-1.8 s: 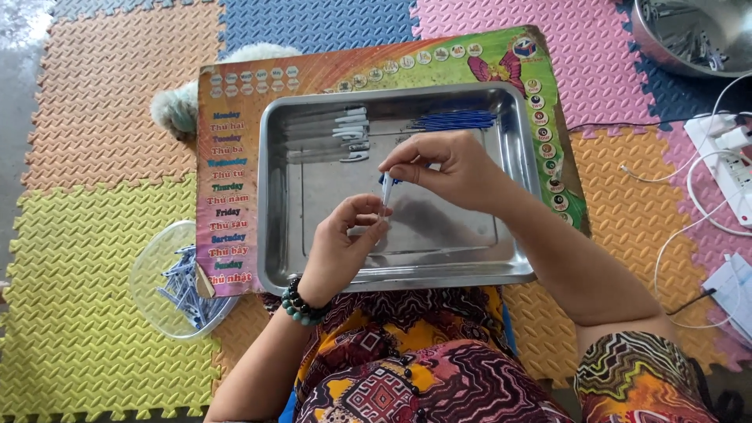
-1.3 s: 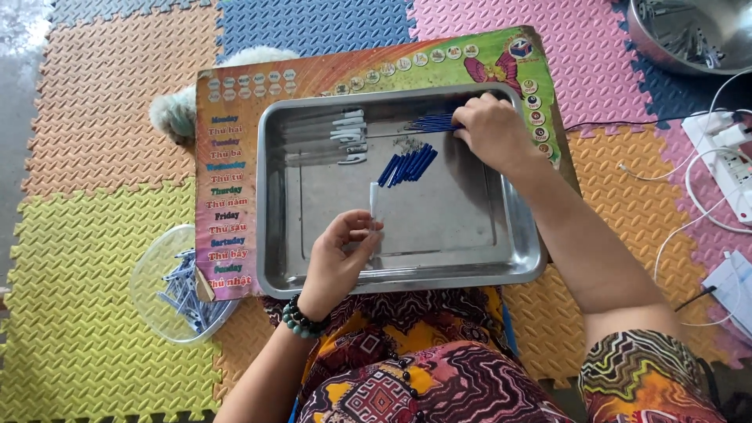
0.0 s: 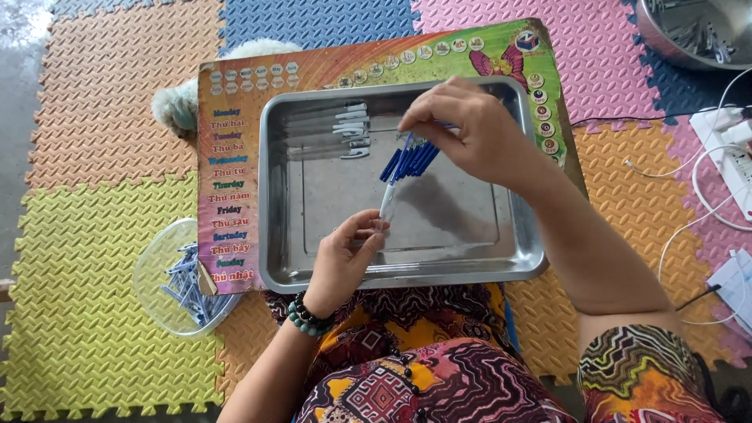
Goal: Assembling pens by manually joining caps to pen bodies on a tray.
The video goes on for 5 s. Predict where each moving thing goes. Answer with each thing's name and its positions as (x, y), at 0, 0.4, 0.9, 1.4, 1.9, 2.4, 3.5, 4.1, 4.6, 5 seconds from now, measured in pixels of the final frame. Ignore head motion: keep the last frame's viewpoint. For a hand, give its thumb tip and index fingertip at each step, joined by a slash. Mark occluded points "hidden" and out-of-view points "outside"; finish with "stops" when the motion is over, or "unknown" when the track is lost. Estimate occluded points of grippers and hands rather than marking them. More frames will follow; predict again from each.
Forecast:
clear pen barrel with white top: (383, 219) (378, 214) (369, 208) (373, 209) (379, 216) stops
thin blue ink refill: (399, 161) (382, 197) (370, 213) hidden hidden hidden hidden hidden hidden hidden
short blue pen plunger: hidden hidden hidden (406, 149) (394, 173) (389, 176) (388, 175) (391, 177) stops
right hand: (412, 130)/(405, 131) (383, 167)/(385, 157) (428, 148)/(427, 144) (418, 146)/(419, 144) (405, 159)/(396, 156) (388, 167)/(391, 152) (390, 172)/(390, 173) (390, 176)/(396, 180) (396, 177)/(390, 175) (394, 181)/(394, 180)

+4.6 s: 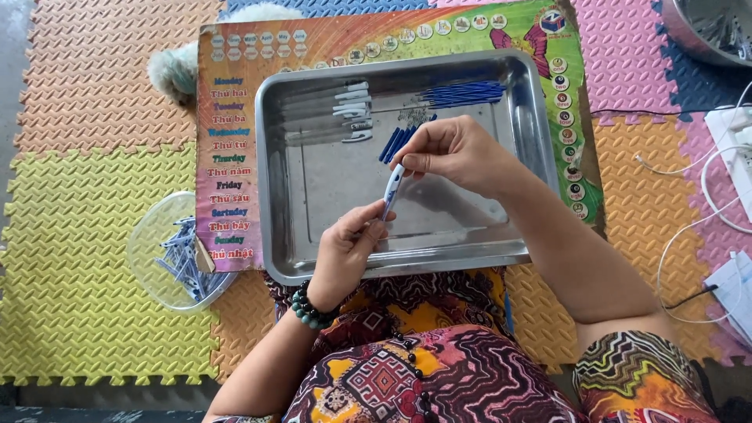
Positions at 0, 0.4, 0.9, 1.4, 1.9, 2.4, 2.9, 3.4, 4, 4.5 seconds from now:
clear pen barrel with white top: (389, 199) (390, 200) (122, 187) hidden hidden hidden hidden hidden hidden hidden
clear pen barrel with white top: (335, 137) (335, 137) (335, 137) (335, 137) (333, 140) (369, 163) (379, 175) (383, 188) (387, 195) (391, 198)
short blue pen plunger: (402, 163) (403, 166) (93, 156) hidden hidden hidden hidden hidden hidden hidden
left hand: (383, 223)/(387, 200) (384, 225)/(387, 200) (154, 216)/(131, 196) (154, 205)/(137, 190) (314, 130)/(319, 118) (369, 190)/(369, 166) (379, 198)/(378, 177) (386, 208)/(382, 188) (390, 218)/(382, 194) (391, 220)/(384, 197)
right hand: (407, 162)/(400, 160) (405, 166)/(404, 166) (444, 95)/(439, 86) (422, 117)/(425, 109) (418, 119)/(419, 113) (406, 109)/(406, 105) (395, 137)/(396, 133) (424, 129)/(414, 129) (488, 113)/(494, 101) (417, 143)/(415, 141)

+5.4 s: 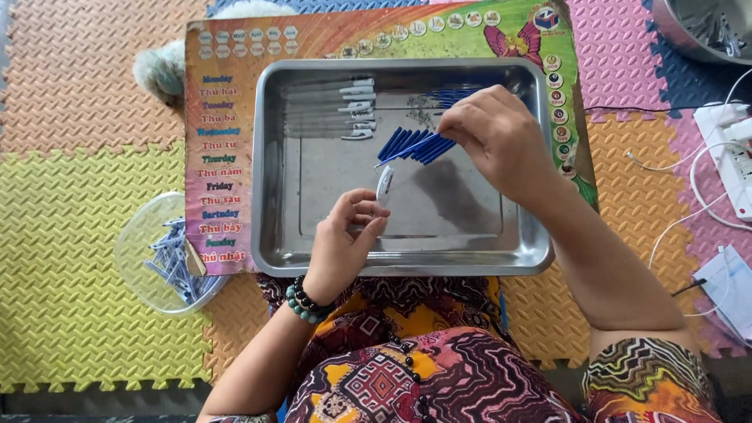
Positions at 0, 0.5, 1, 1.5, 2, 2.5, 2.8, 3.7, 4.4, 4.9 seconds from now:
clear pen barrel with white top: (381, 199) (380, 198) (387, 203) (373, 196) (377, 197) (380, 199) (382, 201) (383, 194) (383, 194) (327, 179)
thin blue ink refill: (409, 149) (420, 148) (421, 149) (374, 201) hidden hidden hidden hidden hidden hidden
short blue pen plunger: hidden hidden hidden hidden (404, 146) (405, 158) (407, 163) (404, 156) (400, 160) hidden
left hand: (383, 219)/(374, 196) (384, 226)/(377, 197) (387, 228)/(385, 200) (380, 216)/(369, 194) (383, 218)/(372, 195) (382, 217)/(374, 194) (384, 218)/(379, 195) (383, 214)/(381, 193) (382, 217)/(382, 199) (331, 215)/(321, 192)
right hand: (442, 129)/(434, 122) (455, 129)/(452, 127) (451, 102)/(445, 109) (422, 134)/(431, 129) (424, 145)/(424, 141) (426, 151)/(420, 149) (419, 150)/(413, 147) (410, 147)/(410, 137) (403, 158)/(399, 162) (420, 127)/(409, 112)

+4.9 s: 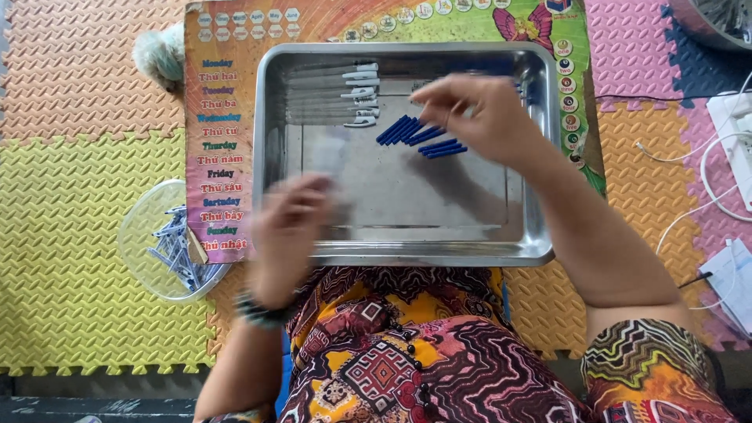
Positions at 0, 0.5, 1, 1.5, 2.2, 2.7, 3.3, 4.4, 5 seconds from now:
clear pen barrel with white top: (338, 122) (338, 122) (338, 122) (337, 138) (378, 171) (377, 184) (383, 184) (391, 189) (390, 186)
small metal spring: hidden hidden hidden hidden hidden (417, 93) (393, 131) (347, 182) (347, 182)
left hand: (333, 204)/(323, 180) (166, 235)/(150, 224) (319, 129)/(325, 123) (324, 137)/(325, 133) (374, 186)/(373, 166) (376, 204)/(375, 181) (378, 198)/(377, 180) (384, 206)/(393, 186) (381, 205)/(390, 183)
right hand: (424, 114)/(413, 98) (449, 93)/(453, 89) (433, 119)/(435, 112) (432, 117)/(428, 101) (433, 87)/(428, 93) (420, 95)/(430, 89) (388, 132)/(393, 122) (415, 150)/(411, 145) (417, 154)/(408, 147)

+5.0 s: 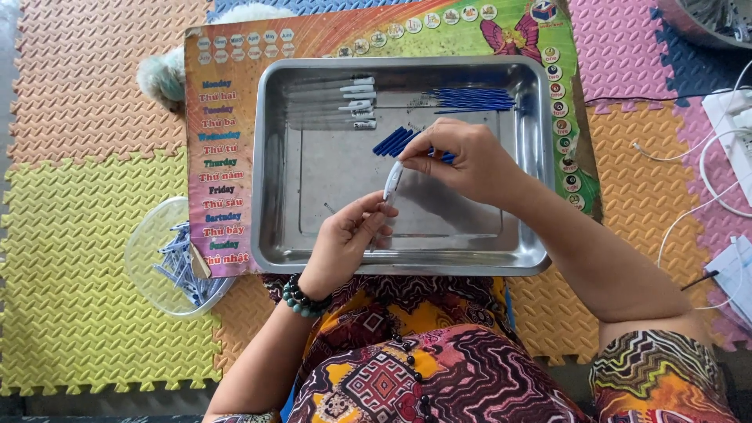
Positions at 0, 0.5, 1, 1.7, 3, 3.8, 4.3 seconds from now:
thin blue ink refill: (461, 112) (461, 112) (442, 115) (418, 148) hidden hidden hidden
right hand: (412, 164)/(402, 158) (472, 104)/(467, 99) (461, 120)/(463, 115) (439, 135)/(438, 132) (447, 162)/(449, 155) (405, 135)/(399, 120) (396, 142)/(397, 134)

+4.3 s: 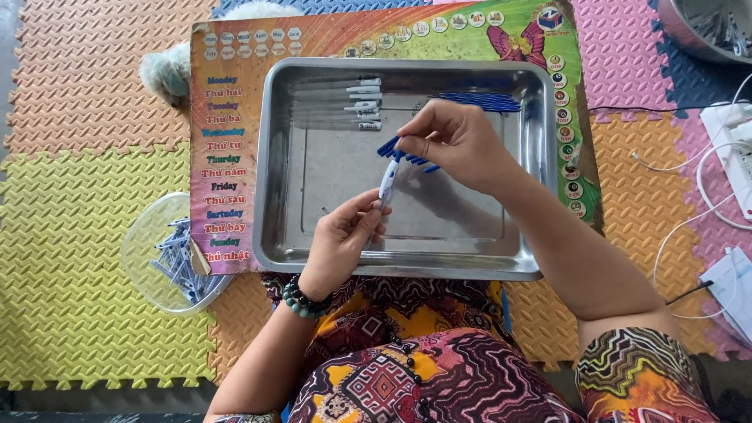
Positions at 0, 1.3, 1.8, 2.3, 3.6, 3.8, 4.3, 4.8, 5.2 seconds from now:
clear pen barrel with white top: (382, 195) (192, 173) hidden hidden hidden hidden hidden hidden hidden
clear pen barrel with white top: hidden hidden hidden hidden (379, 176) (390, 192) (389, 194) (371, 208) (366, 202)
small metal spring: (327, 210) (327, 210) (327, 210) hidden (419, 122) (406, 152) hidden hidden hidden
bunch of clear pen barrels: (343, 103) (343, 103) (343, 103) (342, 106) (340, 131) stops
left hand: (377, 212)/(382, 190) (202, 204)/(196, 182) (147, 175)/(126, 150) (334, 122)/(332, 77) (382, 187)/(380, 164) (393, 202)/(392, 181) (391, 204)/(389, 183) (376, 215)/(373, 199) (367, 208)/(367, 191)
right hand: (400, 144)/(402, 136) (428, 125)/(426, 121) (363, 208)/(355, 207) (358, 209)/(361, 209) (420, 125)/(427, 113) (403, 151)/(411, 141) (400, 156)/(407, 148) (490, 114)/(492, 106) (479, 114)/(487, 107)

